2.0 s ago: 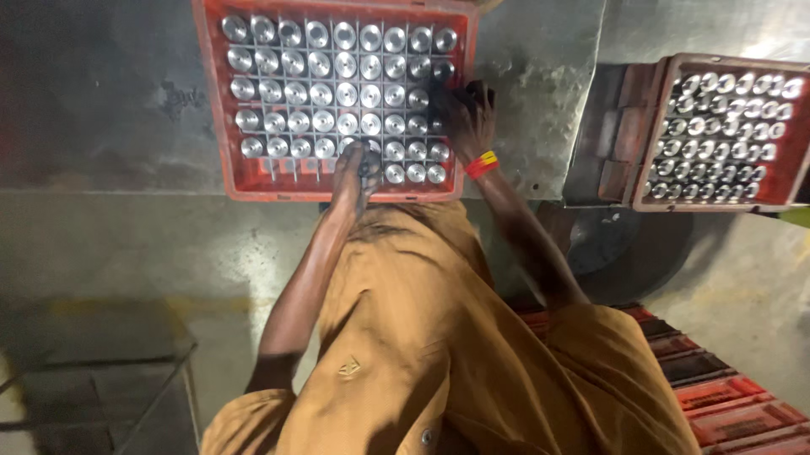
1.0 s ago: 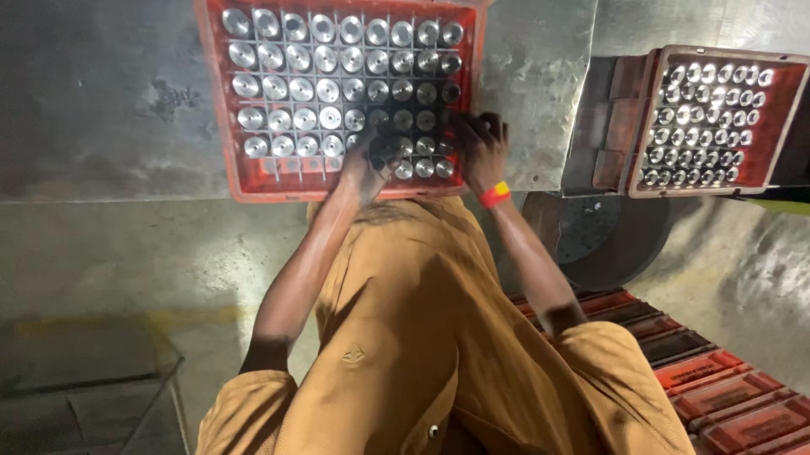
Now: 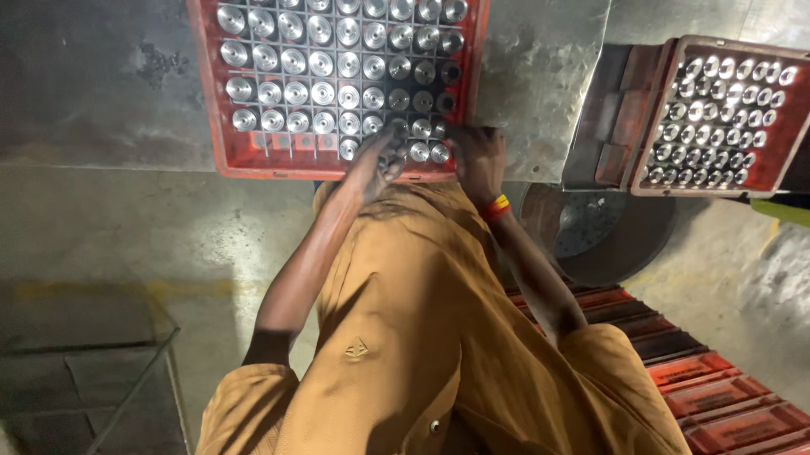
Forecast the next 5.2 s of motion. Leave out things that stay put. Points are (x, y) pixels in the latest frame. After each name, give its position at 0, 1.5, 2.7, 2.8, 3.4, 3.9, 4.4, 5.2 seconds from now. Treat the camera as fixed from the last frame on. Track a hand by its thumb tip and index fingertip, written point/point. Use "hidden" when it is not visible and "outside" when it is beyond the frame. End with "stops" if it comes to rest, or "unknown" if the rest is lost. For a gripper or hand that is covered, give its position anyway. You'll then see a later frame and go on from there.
handful of small black caps: (391, 153) (418, 165) (370, 161) (368, 162) hidden hidden hidden hidden
left hand: (391, 128)/(401, 128) (424, 161)/(426, 142) (376, 146)/(379, 139) (372, 145)/(376, 139) (254, 120)/(226, 111) (264, 126)/(248, 113) (249, 118)/(226, 106) (210, 104)/(194, 102)
right hand: (451, 142)/(454, 125) (430, 162)/(430, 153) (433, 136)/(424, 127) (431, 136)/(423, 127) unknown

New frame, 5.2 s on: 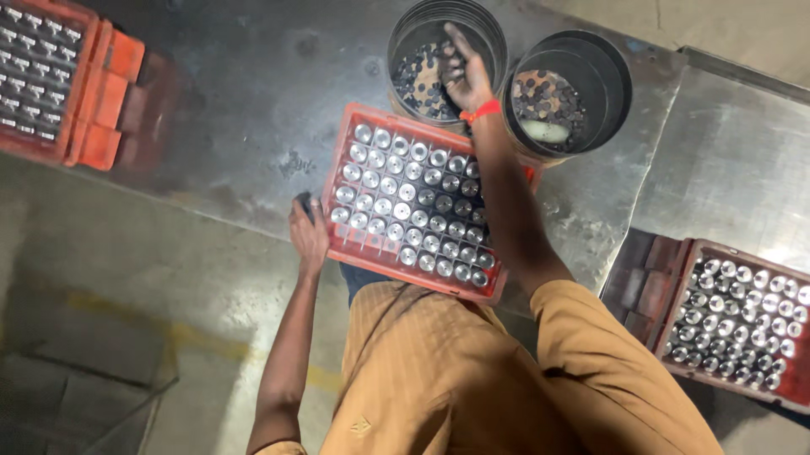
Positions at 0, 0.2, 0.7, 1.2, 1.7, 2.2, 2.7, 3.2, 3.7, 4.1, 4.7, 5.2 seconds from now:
handful of small black caps: (454, 70) (453, 74) (429, 170) (435, 243) (418, 246) (434, 253) (421, 244) (429, 244) (418, 241) (418, 240) (409, 247) (430, 245)
left hand: (315, 197)/(303, 192) (321, 199)/(314, 192) (369, 198)/(374, 188) (429, 218)/(446, 216) (416, 225)/(429, 231) (438, 237)/(444, 239) (420, 226)/(430, 230) (437, 229)/(442, 237) (418, 221)/(424, 226) (423, 219)/(432, 222) (412, 222)/(418, 226) (427, 228)/(437, 225)
right hand: (454, 3)/(435, 2) (454, 19)/(440, 15) (443, 147)/(432, 150) (427, 241)/(432, 233) (487, 244)/(484, 232) (465, 251)/(470, 238) (490, 229)/(488, 218) (473, 236)/(478, 222) (498, 197)/(501, 191) (485, 198)/(493, 184) (477, 192)/(474, 183) (447, 234)/(447, 226)

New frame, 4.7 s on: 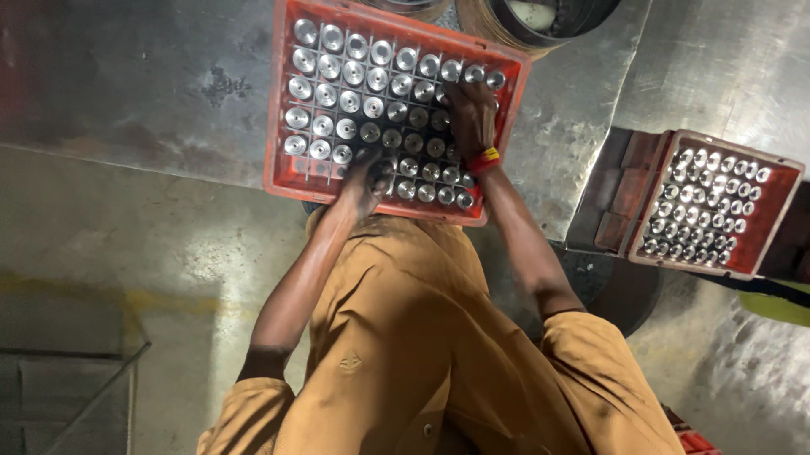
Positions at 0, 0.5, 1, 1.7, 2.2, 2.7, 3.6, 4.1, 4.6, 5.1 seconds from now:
handful of small black caps: (378, 174) (402, 169) (380, 170) (391, 175) (388, 180) (383, 190) (401, 193) (385, 190) hidden hidden
left hand: (378, 146)/(386, 149) (397, 151)/(407, 145) (376, 148)/(383, 149) (385, 159)/(393, 157) (396, 167)/(401, 166) (384, 168)/(390, 163) (403, 180)/(408, 170) (388, 170)/(395, 163) (363, 164)/(361, 156) (367, 110)/(359, 98)
right hand: (449, 102)/(445, 91) (419, 155)/(418, 145) (447, 129)/(444, 116) (439, 166)/(442, 154) (434, 169)/(440, 152) (436, 184)/(435, 175) (433, 193)/(436, 184) (422, 201)/(430, 182) (416, 198)/(414, 192) (407, 195)/(407, 182)

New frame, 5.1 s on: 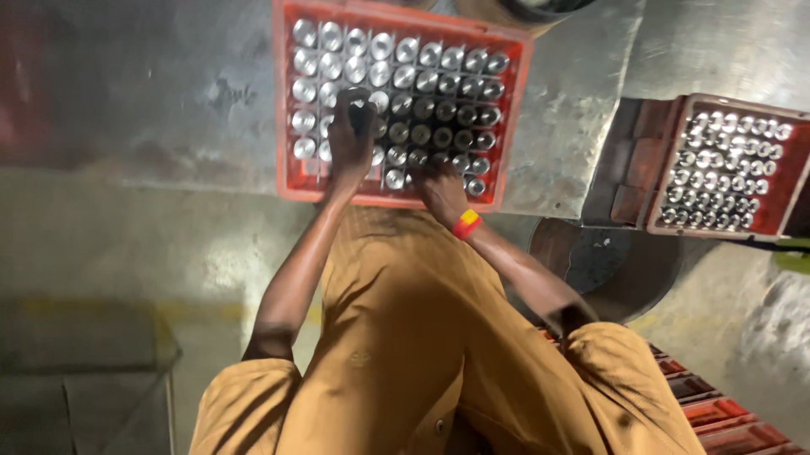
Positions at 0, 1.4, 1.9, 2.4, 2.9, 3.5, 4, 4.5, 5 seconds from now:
handful of small black caps: hidden hidden hidden hidden hidden hidden hidden outside (404, 86)
left hand: (371, 106)/(362, 95) (371, 23)/(371, 7) outside (389, 20)/outside (389, 24)/(405, 6) (402, 33)/(407, 23) (416, 14)/(412, 4) outside (405, 49)/(419, 55)
right hand: (418, 187)/(416, 174) (460, 164)/(464, 151) (468, 160)/(471, 148) (469, 159)/(473, 145) (468, 162)/(471, 148) (471, 161)/(478, 143) (475, 158)/(480, 150) (479, 155)/(483, 150) (460, 132)/(466, 110)

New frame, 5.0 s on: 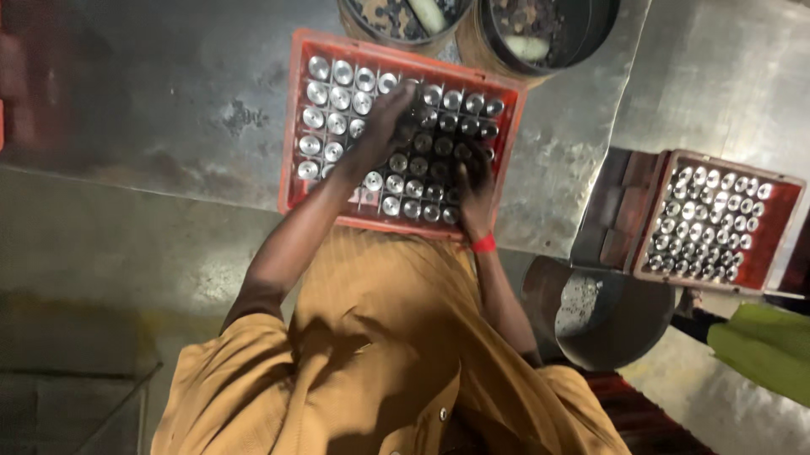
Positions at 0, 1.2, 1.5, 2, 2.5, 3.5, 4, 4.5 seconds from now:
handful of small black caps: (408, 120) (397, 195) (387, 203) (378, 203) (381, 210) (398, 194) (392, 203) (380, 190)
left hand: (411, 88)/(424, 94) (405, 179)/(409, 185) (389, 183)/(395, 186) (385, 179)/(390, 182) (384, 183)/(395, 183) (373, 158)/(394, 168) (382, 173)/(399, 189) (381, 169)/(387, 176)
right hand: (457, 166)/(465, 147) (427, 179)/(426, 170) (428, 193)/(432, 184) (470, 174)/(487, 151) (418, 190)/(423, 186) (405, 184)/(409, 167) (429, 167)/(437, 156) (440, 130)/(442, 115)

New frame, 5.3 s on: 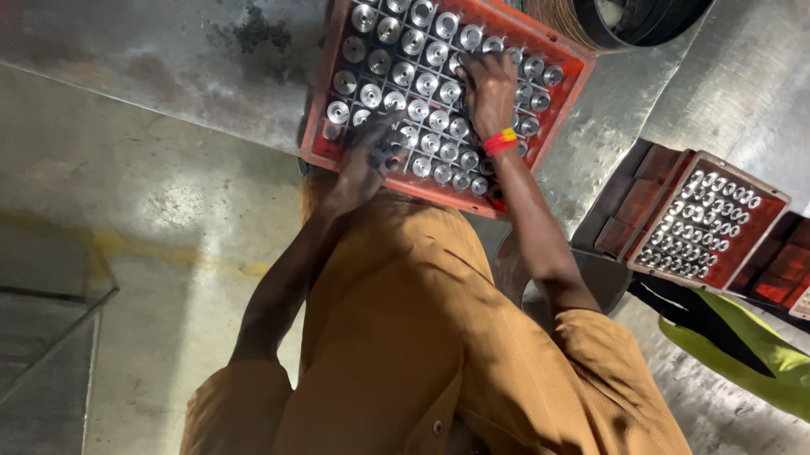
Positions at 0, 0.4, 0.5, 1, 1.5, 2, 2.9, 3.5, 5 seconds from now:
handful of small black caps: (382, 152) (398, 141) (408, 139) (390, 157) (413, 156) (387, 163) (377, 162) (399, 165) hidden
left hand: (387, 136)/(396, 119) (403, 125)/(414, 109) (413, 135)/(417, 115) (387, 137)/(397, 133) (415, 140)/(421, 115) (389, 144)/(397, 138) (329, 126)/(398, 117) (360, 120)/(430, 133) (298, 146)/(368, 121)
right hand: (464, 73)/(464, 58) (445, 103)/(451, 86) (429, 131)/(424, 121) (457, 102)/(452, 87) (426, 134)/(420, 145) (443, 127)/(438, 114) (432, 149)/(430, 140) (409, 172)/(409, 150) (416, 134)/(418, 128)

